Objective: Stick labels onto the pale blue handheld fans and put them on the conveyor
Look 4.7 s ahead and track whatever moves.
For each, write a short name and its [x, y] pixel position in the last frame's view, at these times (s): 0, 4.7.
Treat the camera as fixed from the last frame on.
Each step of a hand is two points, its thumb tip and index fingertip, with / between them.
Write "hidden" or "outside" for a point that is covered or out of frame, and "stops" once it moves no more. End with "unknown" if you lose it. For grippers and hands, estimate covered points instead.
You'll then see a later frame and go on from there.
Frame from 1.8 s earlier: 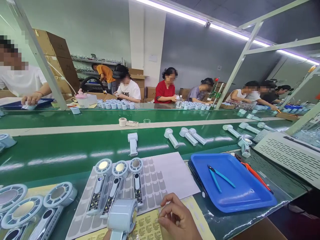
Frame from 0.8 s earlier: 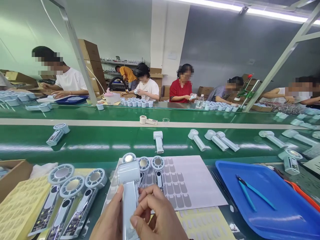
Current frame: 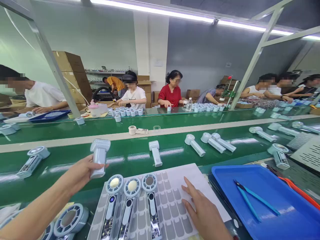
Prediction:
pale blue handheld fan: [99, 157] [133, 154]
pale blue handheld fan: [111, 203] outside
left hand: [108, 166]/[107, 156] [113, 229]/[117, 218]
right hand: [188, 198]/[184, 178] outside

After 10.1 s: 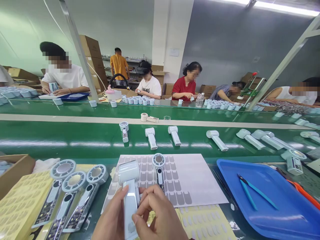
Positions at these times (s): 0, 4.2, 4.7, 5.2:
pale blue handheld fan: [130, 196] [135, 135] stops
pale blue handheld fan: [124, 131] hidden hidden [138, 200]
right hand: [138, 224]/[137, 223] [180, 225]/[182, 231] outside outside/[148, 238]

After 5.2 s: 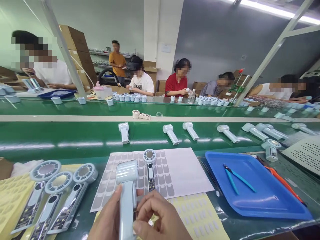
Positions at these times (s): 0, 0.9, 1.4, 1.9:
pale blue handheld fan: [127, 195] [123, 188] [118, 169] [115, 133]
left hand: [127, 187]/[134, 187] [127, 181]/[134, 180] [128, 182]/[122, 165] [119, 126]/[116, 128]
right hand: [134, 233]/[136, 230] [134, 213]/[134, 211] [156, 169]/[154, 178] [161, 154]/[160, 147]

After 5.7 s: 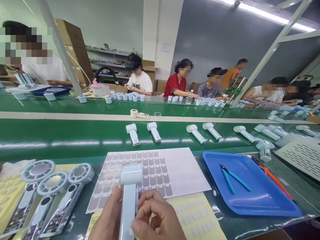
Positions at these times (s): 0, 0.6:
pale blue handheld fan: [130, 197] [124, 191]
left hand: [122, 185]/[133, 182] [118, 178]/[126, 175]
right hand: [130, 232]/[134, 233] [126, 215]/[130, 215]

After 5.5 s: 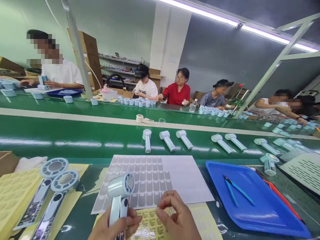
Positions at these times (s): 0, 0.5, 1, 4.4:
pale blue handheld fan: hidden hidden [124, 198] [137, 140]
right hand: [156, 208]/[157, 209] [160, 208]/[161, 214] [134, 222]/[136, 225] unknown

